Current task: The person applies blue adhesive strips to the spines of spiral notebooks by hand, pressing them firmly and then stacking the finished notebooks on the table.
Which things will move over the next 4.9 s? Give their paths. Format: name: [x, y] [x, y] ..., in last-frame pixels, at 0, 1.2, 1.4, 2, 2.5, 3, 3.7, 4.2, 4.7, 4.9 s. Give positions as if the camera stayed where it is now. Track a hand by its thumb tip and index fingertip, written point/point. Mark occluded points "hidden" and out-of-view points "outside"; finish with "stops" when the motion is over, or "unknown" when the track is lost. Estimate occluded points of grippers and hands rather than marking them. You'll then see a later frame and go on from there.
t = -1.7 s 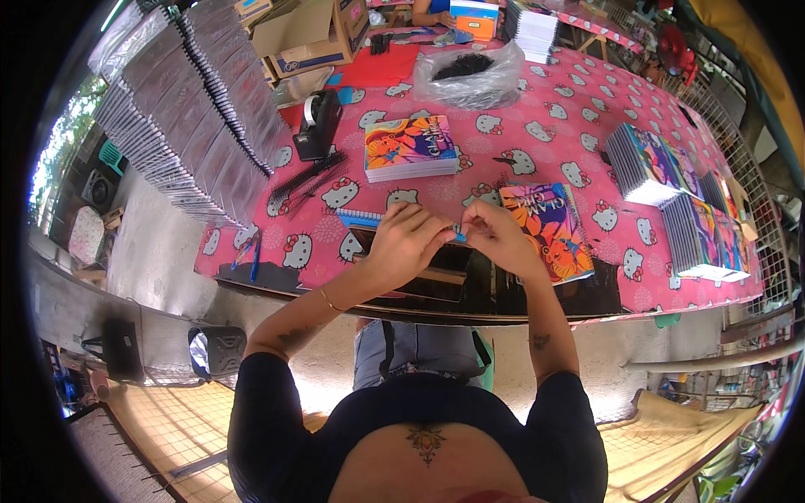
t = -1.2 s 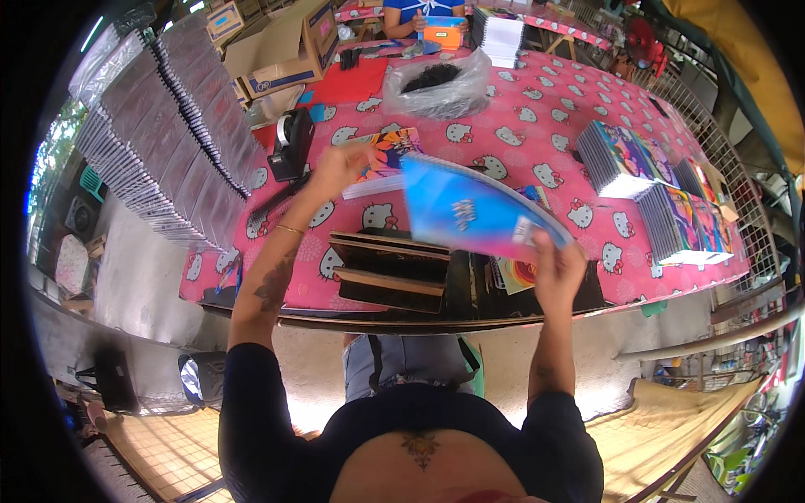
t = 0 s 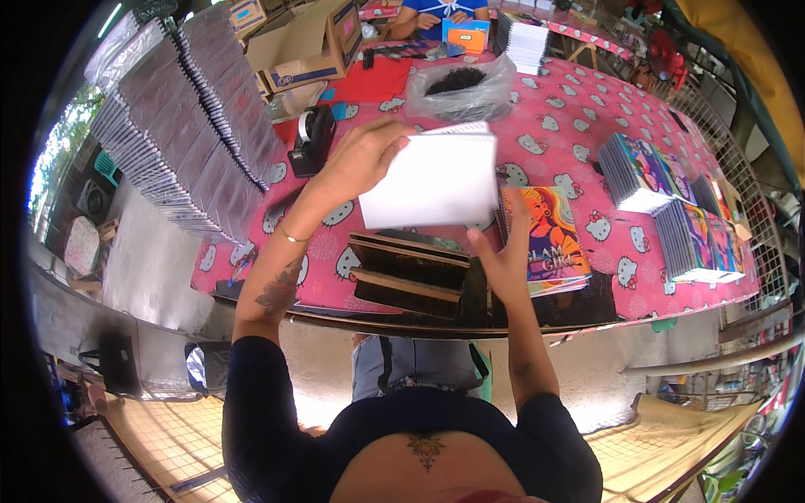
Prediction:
Glam Girl notebook: [434, 179] [526, 186] [486, 193] [424, 241] [428, 241] [423, 242] [425, 238] [426, 242] [425, 240] [418, 240]
black spiral coil: hidden hidden hidden hidden hidden hidden [313, 237] [347, 236] [327, 241] [321, 244]
left hand: [400, 145]/[409, 131] [369, 188]/[387, 169] [408, 187]/[415, 155] [408, 257]/[420, 212] [351, 225]/[349, 215] [339, 200]/[334, 193] [353, 248]/[348, 230] [356, 242]/[352, 226] [396, 267]/[366, 224] [396, 259]/[362, 217]
right hand: [469, 232]/[498, 194] [549, 233]/[556, 223] [521, 236]/[529, 222] [450, 270]/[462, 243] [457, 255]/[469, 231] [389, 250]/[391, 221] [375, 237]/[378, 230] [376, 242]/[376, 234] [393, 234]/[390, 229] [401, 239]/[393, 231]

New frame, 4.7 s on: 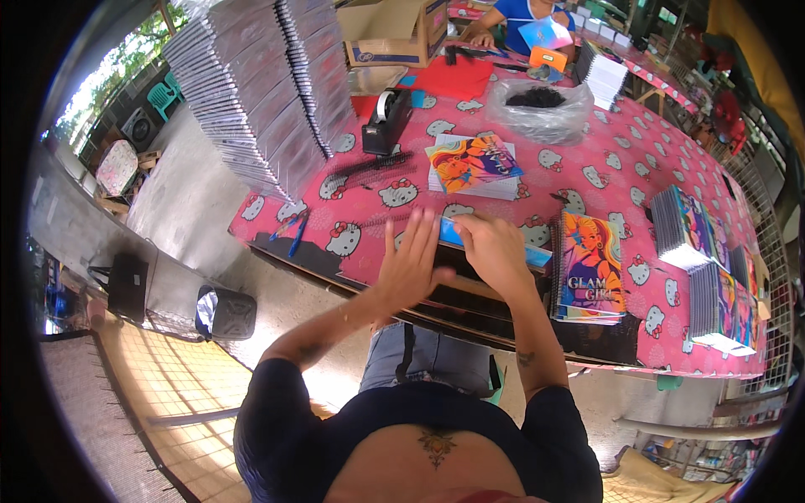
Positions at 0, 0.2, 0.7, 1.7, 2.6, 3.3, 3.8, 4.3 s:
Glam Girl notebook: [488, 244] [482, 242] [477, 244] [481, 258] [461, 252] [460, 249] [462, 252] [619, 227]
black spiral coil: [390, 221] [383, 222] [387, 223] [414, 231] [440, 237] [457, 241] [463, 246] hidden
left hand: [451, 264]/[434, 215] [452, 256]/[430, 207] [450, 252]/[435, 200] [474, 280]/[477, 231] [479, 303]/[503, 253] [506, 300]/[515, 255] [509, 274]/[511, 262] [512, 201]/[517, 186]
right hand: [459, 231]/[456, 225] [467, 237]/[461, 227] [484, 247]/[478, 234] [511, 269]/[534, 233] [501, 274]/[500, 262] [506, 278]/[507, 260] [524, 271]/[526, 262] [626, 270]/[644, 251]

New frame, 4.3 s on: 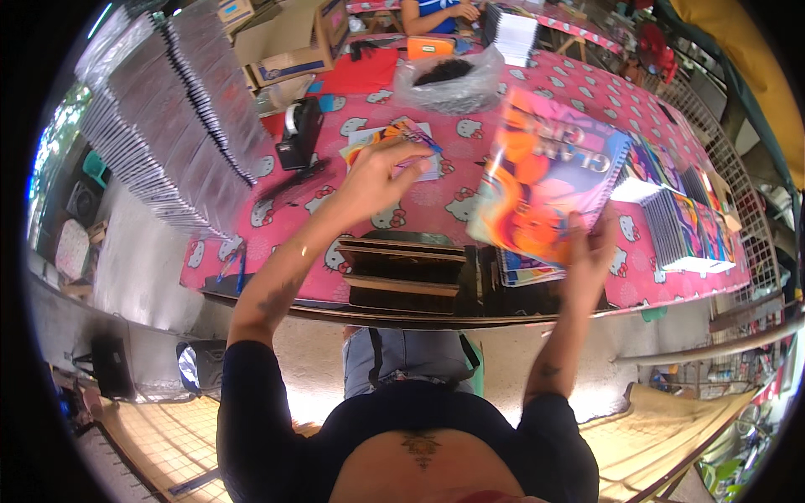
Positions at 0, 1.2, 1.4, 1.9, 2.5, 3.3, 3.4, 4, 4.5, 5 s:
Glam Girl notebook: [548, 179] [528, 221] stops
Glam Girl notebook: [392, 143] [452, 225] [410, 245] [420, 240] [423, 239] [426, 239] [425, 239] [427, 240] [419, 243] [418, 243]
black spiral coil: hidden hidden hidden hidden [327, 253] [341, 237] [336, 231] [324, 225] [330, 234] [338, 235]
left hand: [428, 181]/[430, 164] [439, 215]/[446, 184] [405, 247]/[401, 207] [350, 206]/[349, 191] [347, 248]/[343, 237] [355, 238]/[351, 230] [356, 238]/[352, 226] [390, 273]/[360, 229] [397, 258]/[377, 211] [415, 252]/[396, 203]
right hand: [566, 220]/[583, 196] [460, 253]/[469, 234] [444, 261]/[459, 226] [451, 247]/[473, 209] [368, 238]/[369, 230] [372, 240]/[373, 232] [378, 238]/[375, 229] [399, 243]/[386, 227] [418, 251]/[405, 231] [428, 253]/[425, 208]

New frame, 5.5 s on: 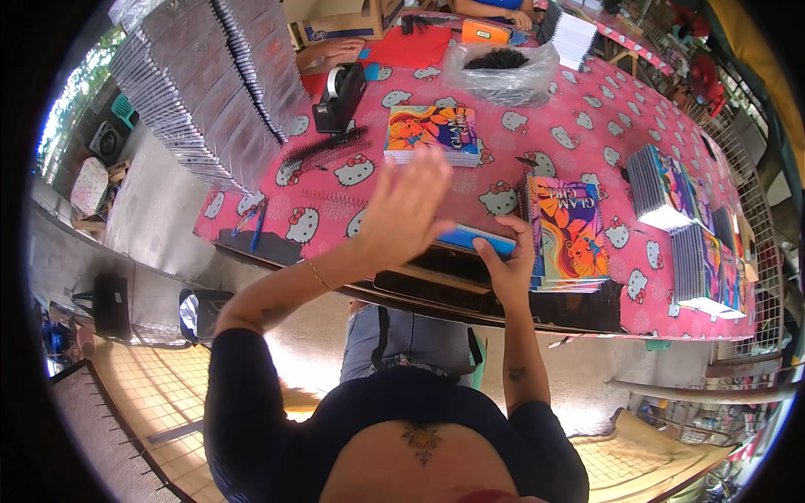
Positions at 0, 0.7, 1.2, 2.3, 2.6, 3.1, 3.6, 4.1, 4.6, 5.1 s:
Glam Girl notebook: [453, 235] [427, 229] [418, 222] [568, 206] [570, 228] stops
Glam Girl notebook: [431, 130] [431, 130] [431, 130] [431, 130] [434, 130] [493, 200] [589, 212] [548, 193] [497, 197] [495, 232]
blue and pink back cover: hidden hidden hidden hidden hidden [441, 122] [432, 132] [514, 160] [491, 197] [498, 235]
black spiral coil: [371, 205] [395, 213] [408, 212] hidden hidden hidden hidden hidden hidden hidden
left hand: [446, 247]/[451, 189] [459, 259]/[462, 198] [466, 280]/[476, 223] [415, 136]/[420, 127] [406, 157]/[421, 144] [446, 127]/[453, 115] [418, 153]/[421, 147] [467, 150]/[480, 135] [471, 159]/[488, 125] [461, 213]/[491, 193]
right hand: [474, 241]/[497, 219] [465, 252]/[460, 236] [460, 253]/[459, 235] [582, 264]/[586, 241] [539, 280]/[561, 242] [530, 236]/[541, 219] [603, 263]/[615, 251] [556, 225]/[567, 211] [527, 234]/[536, 213] [495, 265]/[509, 246]

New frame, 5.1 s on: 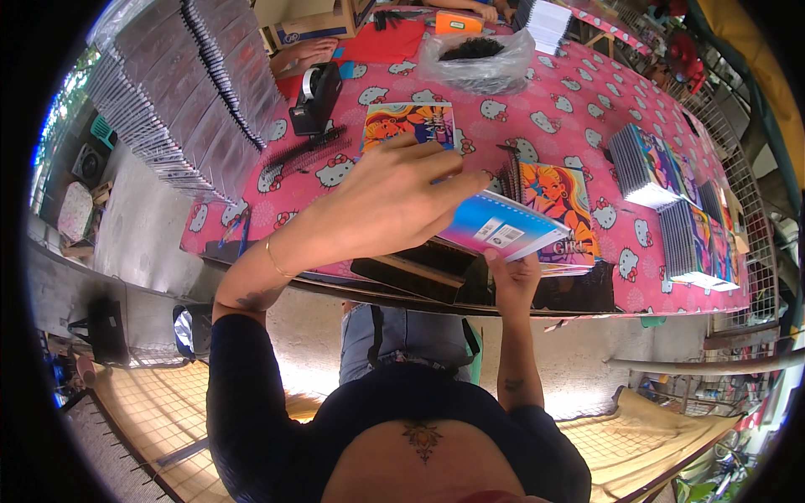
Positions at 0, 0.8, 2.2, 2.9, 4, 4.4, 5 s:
Glam Girl notebook: [484, 220] [423, 225] [428, 215] [430, 216] [429, 216] [428, 217] [434, 224]
black spiral coil: hidden hidden [329, 220] [341, 214] [337, 198] [347, 200] [360, 208]
left hand: [449, 203]/[478, 180] [366, 230]/[352, 198] [348, 217]/[345, 205] [360, 212]/[355, 200] [405, 262]/[394, 211] [416, 234]/[401, 176] [425, 233]/[422, 205]
right hand: [487, 252]/[499, 232] [456, 240]/[471, 213] [376, 208]/[379, 203] [378, 211]/[375, 203] [431, 219]/[420, 201] [432, 222]/[422, 201] [458, 234]/[468, 205]

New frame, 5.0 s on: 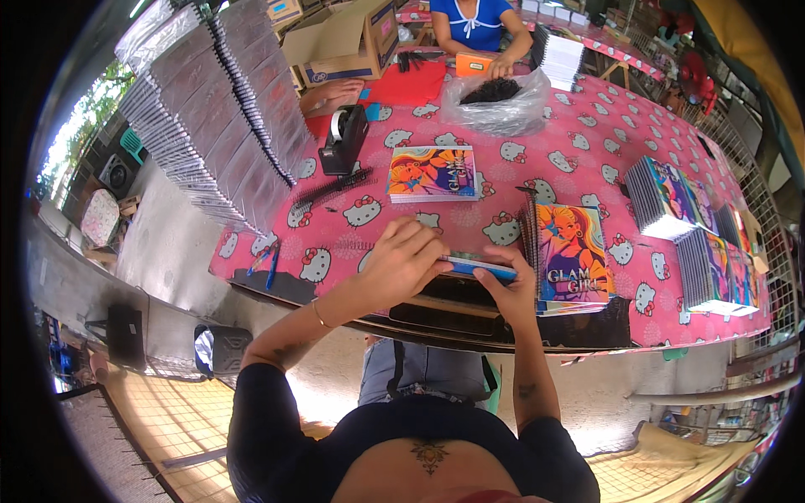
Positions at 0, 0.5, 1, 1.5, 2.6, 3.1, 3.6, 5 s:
Glam Girl notebook: [453, 264] [443, 262] [436, 258] [432, 254] [478, 224] [569, 254] [579, 254] [579, 257]
black spiral coil: [384, 248] [404, 248] [410, 245] [430, 247] hidden hidden hidden hidden
left hand: [445, 273]/[442, 246] [452, 305]/[451, 252] [461, 296]/[461, 240] [472, 313]/[480, 257] [460, 234]/[461, 214] [429, 196]/[434, 181] [427, 193]/[428, 179] [431, 185]/[434, 178]
right hand: [475, 273]/[486, 246] [470, 269]/[489, 247] [476, 276]/[472, 262] [473, 276]/[469, 259] [489, 287]/[515, 249] [600, 253]/[616, 239] [537, 259]/[546, 237] [513, 281]/[519, 256]

